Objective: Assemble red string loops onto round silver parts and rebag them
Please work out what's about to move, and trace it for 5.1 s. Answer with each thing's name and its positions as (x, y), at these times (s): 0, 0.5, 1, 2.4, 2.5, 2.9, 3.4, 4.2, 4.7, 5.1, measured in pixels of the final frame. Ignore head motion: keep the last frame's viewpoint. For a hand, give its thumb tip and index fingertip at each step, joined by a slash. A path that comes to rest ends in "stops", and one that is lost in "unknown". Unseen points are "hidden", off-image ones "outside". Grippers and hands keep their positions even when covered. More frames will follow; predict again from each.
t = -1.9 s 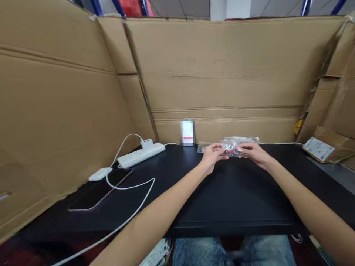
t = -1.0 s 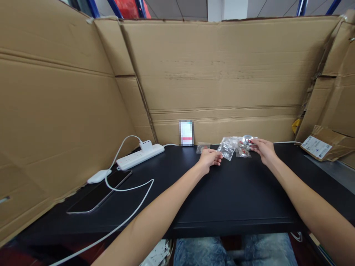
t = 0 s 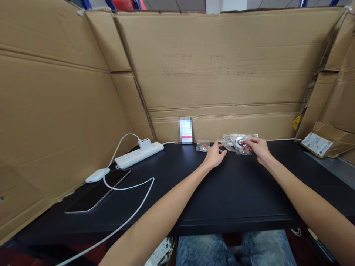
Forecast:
left hand: (226, 151)/(222, 140) (226, 155)/(225, 145) (231, 152)/(229, 153) (219, 161)/(220, 162) (220, 161)/(220, 163) (220, 162)/(220, 166) (220, 163)/(220, 166) (215, 161)/(218, 162) (223, 166)/(225, 167) (222, 162)/(224, 163)
right hand: (242, 140)/(244, 142) (240, 142)/(241, 144) (232, 148)/(232, 149) (233, 161)/(233, 162) (234, 163)/(232, 164) (233, 162)/(231, 166) (233, 161)/(230, 167) (231, 163)/(230, 167) (232, 164)/(231, 165) (231, 168)/(231, 169)

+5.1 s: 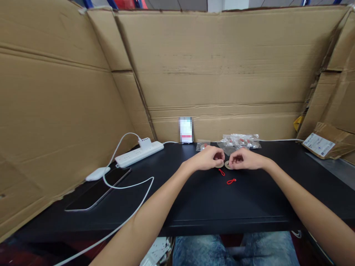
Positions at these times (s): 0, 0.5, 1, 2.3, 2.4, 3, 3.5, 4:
round silver disc: (220, 164) (218, 162) (215, 161) (216, 158) (216, 157) (219, 157) (223, 157) (225, 155)
red string loop: (222, 172) (222, 172) (222, 173) (224, 155) (224, 155) stops
left hand: (222, 162)/(224, 163) (218, 165)/(220, 161) (213, 159)/(214, 160) (214, 156)/(216, 154) (214, 156)/(217, 154) (218, 155)/(220, 157) (227, 154)/(227, 157) (226, 152)/(227, 154)
right hand: (231, 169)/(231, 170) (223, 169)/(223, 169) (227, 172)/(228, 174) (224, 160)/(229, 158) (224, 159)/(228, 157) (225, 153)/(225, 154) (226, 153)/(225, 154) (229, 153)/(227, 154)

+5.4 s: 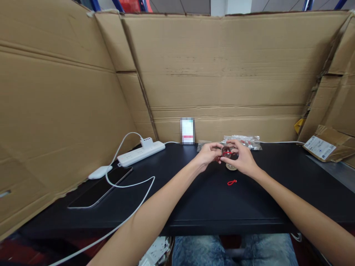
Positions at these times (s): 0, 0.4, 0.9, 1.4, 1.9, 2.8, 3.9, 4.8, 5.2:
round silver disc: (226, 152) (226, 152) (221, 150) (214, 160) (213, 160) stops
round silver disc: (231, 166) (231, 166) (231, 166) (228, 166) (226, 155) (215, 150) (226, 155) stops
red string loop: (226, 153) (226, 154) (222, 152) hidden hidden (211, 162) stops
red string loop: (232, 183) (232, 183) (232, 183) (232, 183) (232, 183) (228, 176) (228, 155) (230, 154) (231, 155)
left hand: (226, 153)/(225, 149) (222, 152)/(222, 150) (224, 153)/(223, 155) (213, 161)/(218, 159) (228, 155)/(224, 159) (216, 151)/(216, 153) (229, 157)/(230, 160) stops
right hand: (223, 159)/(225, 144) (224, 159)/(223, 148) (224, 157)/(223, 149) (230, 163)/(231, 163) (227, 152)/(230, 152) (230, 176)/(231, 177) (229, 154)/(227, 154) stops

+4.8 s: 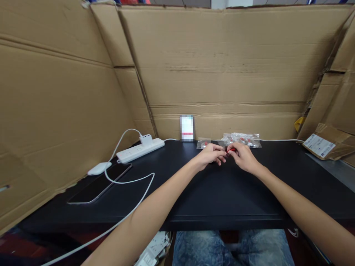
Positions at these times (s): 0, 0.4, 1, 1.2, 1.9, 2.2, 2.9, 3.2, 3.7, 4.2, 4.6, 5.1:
round silver disc: (211, 159) (211, 159) (211, 159) (211, 159) (211, 159) (211, 159) (211, 159) (212, 159) (214, 159) (217, 156) (223, 157) (222, 155)
round silver disc: (225, 151) (226, 151) (226, 151) (226, 151) (224, 151) (224, 151) (228, 152) (228, 152) (228, 152) (229, 151) (233, 147) (225, 151)
left hand: (229, 154)/(229, 156) (227, 156)/(229, 157) (227, 155)/(227, 155) (229, 155)/(227, 155) (227, 154)/(225, 156) (224, 153)/(225, 155) (211, 152)/(214, 149) (210, 160)/(214, 156) (215, 163)/(216, 158) (219, 158)/(220, 155) (229, 158)/(226, 158) (222, 151)/(226, 154)
right hand: (231, 151)/(228, 153) (230, 152)/(228, 154) (230, 153)/(225, 152) (229, 152)/(227, 153) (225, 154)/(226, 153) (225, 152)/(226, 147) (227, 151)/(226, 151) (227, 151)/(226, 151) (227, 151)/(226, 151) (227, 150)/(226, 151) (230, 145)/(228, 145) (227, 150)/(222, 146)

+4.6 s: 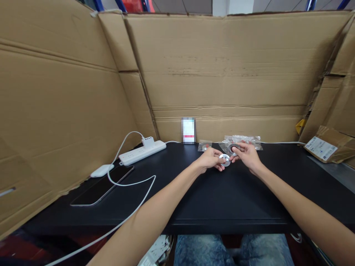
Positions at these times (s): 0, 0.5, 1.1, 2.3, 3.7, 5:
round silver disc: (224, 160) (224, 158) (225, 152) (227, 149) (227, 152) (223, 158)
round silver disc: (234, 149) (226, 154) (227, 150) (228, 148) (228, 151) (224, 158)
left hand: (231, 161)/(227, 161) (224, 153)/(228, 157) (225, 147)/(228, 148) (226, 145)/(225, 143) (228, 159)/(230, 150) (225, 155)/(226, 155)
right hand: (231, 148)/(230, 147) (228, 153)/(223, 149) (229, 151)/(224, 145) (229, 148)/(231, 151) (232, 159)/(223, 144) (229, 162)/(228, 160)

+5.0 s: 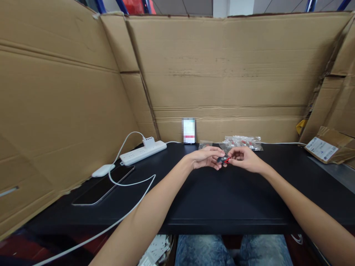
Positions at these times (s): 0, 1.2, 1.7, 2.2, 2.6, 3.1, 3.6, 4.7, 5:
clear plastic bag: hidden (228, 150) (228, 150) (225, 149) (219, 151) (222, 152) (225, 152) stops
left hand: (225, 155)/(227, 156) (201, 145)/(198, 148) (220, 151)/(218, 154) (223, 148)/(223, 146) (218, 146)/(216, 146) (222, 147)/(222, 146) (226, 148)/(227, 146) (227, 147)/(232, 151) (231, 150)/(233, 150)
right hand: (229, 162)/(228, 161) (235, 149)/(238, 152) (240, 144)/(244, 147) (240, 144)/(243, 146) (237, 146)/(239, 148) (233, 150)/(235, 152) (232, 151)/(232, 152) (231, 152)/(232, 151) (230, 153)/(230, 152)

